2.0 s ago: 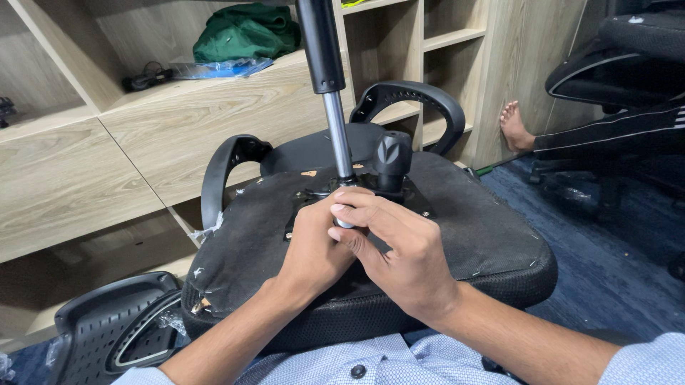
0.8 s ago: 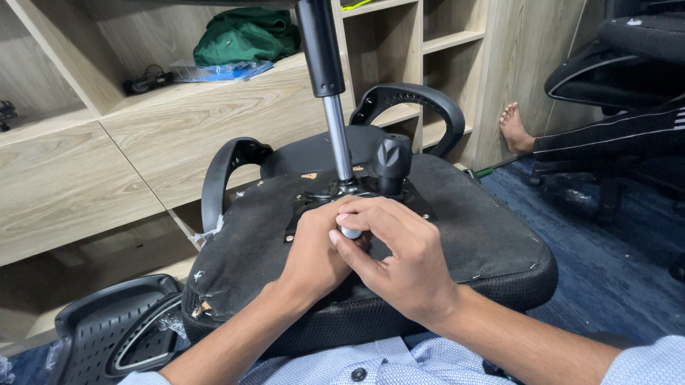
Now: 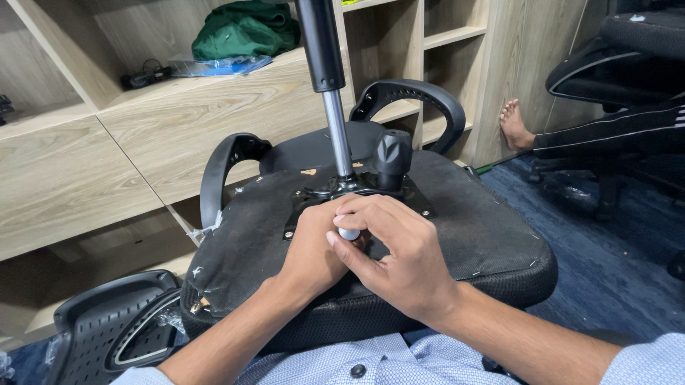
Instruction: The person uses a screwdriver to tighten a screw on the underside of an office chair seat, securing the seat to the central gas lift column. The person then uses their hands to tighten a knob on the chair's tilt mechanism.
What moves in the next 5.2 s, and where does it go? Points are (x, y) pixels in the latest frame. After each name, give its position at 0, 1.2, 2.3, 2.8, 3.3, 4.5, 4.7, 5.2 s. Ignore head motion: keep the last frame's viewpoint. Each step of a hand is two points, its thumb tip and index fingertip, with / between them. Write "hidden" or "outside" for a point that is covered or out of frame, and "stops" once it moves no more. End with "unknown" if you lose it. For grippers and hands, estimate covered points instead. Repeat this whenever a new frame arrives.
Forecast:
red and black screwdriver with silver cap: (348, 233) (343, 237) (353, 208) stops
left hand: (366, 228)/(368, 221) (366, 232)/(363, 225) (361, 226)/(363, 195) (365, 228)/(363, 204) (362, 228)/(363, 207) (363, 227)/(365, 196) stops
right hand: (333, 237)/(342, 225) (329, 243)/(339, 229) (346, 216)/(354, 198) (347, 217)/(350, 201) (345, 218)/(350, 204) (342, 218)/(352, 202) (350, 212)/(354, 197) (344, 216)/(356, 201)

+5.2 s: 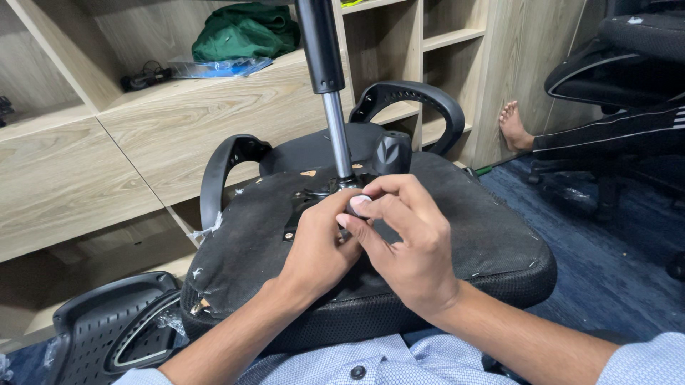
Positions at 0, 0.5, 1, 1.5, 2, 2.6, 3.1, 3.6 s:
right hand: (344, 219)/(357, 203) (345, 220)/(365, 194) (351, 220)/(357, 183) (345, 222)/(351, 192) stops

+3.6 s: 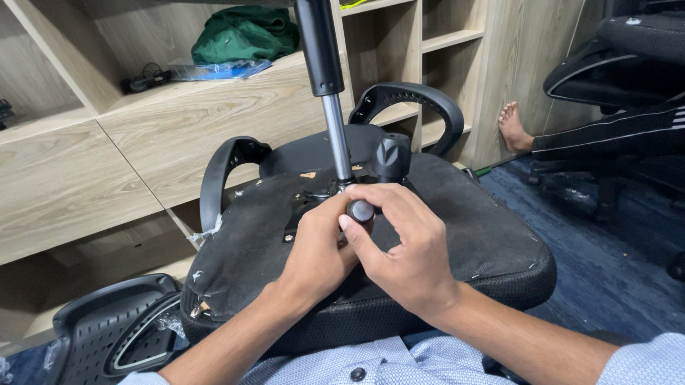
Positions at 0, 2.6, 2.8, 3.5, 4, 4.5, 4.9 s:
red and black screwdriver with silver cap: (361, 212) (334, 201) (333, 188) (336, 188) (379, 182) (375, 183) (370, 187)
left hand: (366, 234)/(365, 203) (368, 206)/(361, 210) (354, 196)/(347, 195) (361, 188)/(345, 185) (359, 214)/(358, 204) (347, 218)/(351, 214) (346, 220)/(352, 211)
right hand: (349, 222)/(353, 193) (283, 43)/(304, 35) (286, 54)/(307, 48) (326, 156)/(340, 141) (383, 173)/(389, 149) (378, 176)/(393, 154) (374, 186)/(383, 163)

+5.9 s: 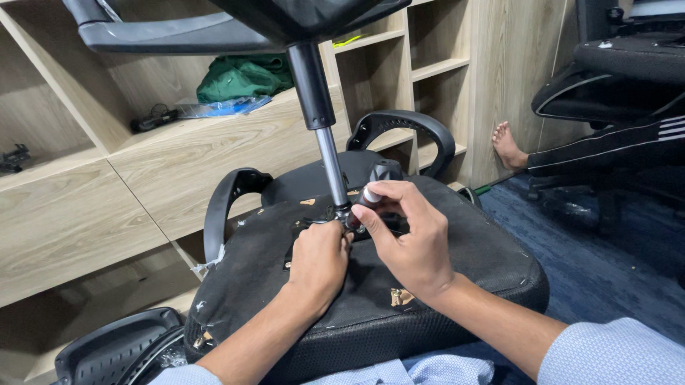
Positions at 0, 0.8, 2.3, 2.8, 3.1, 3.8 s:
left hand: (350, 234)/(341, 242) (353, 230)/(350, 230) (368, 225)/(357, 223) stops

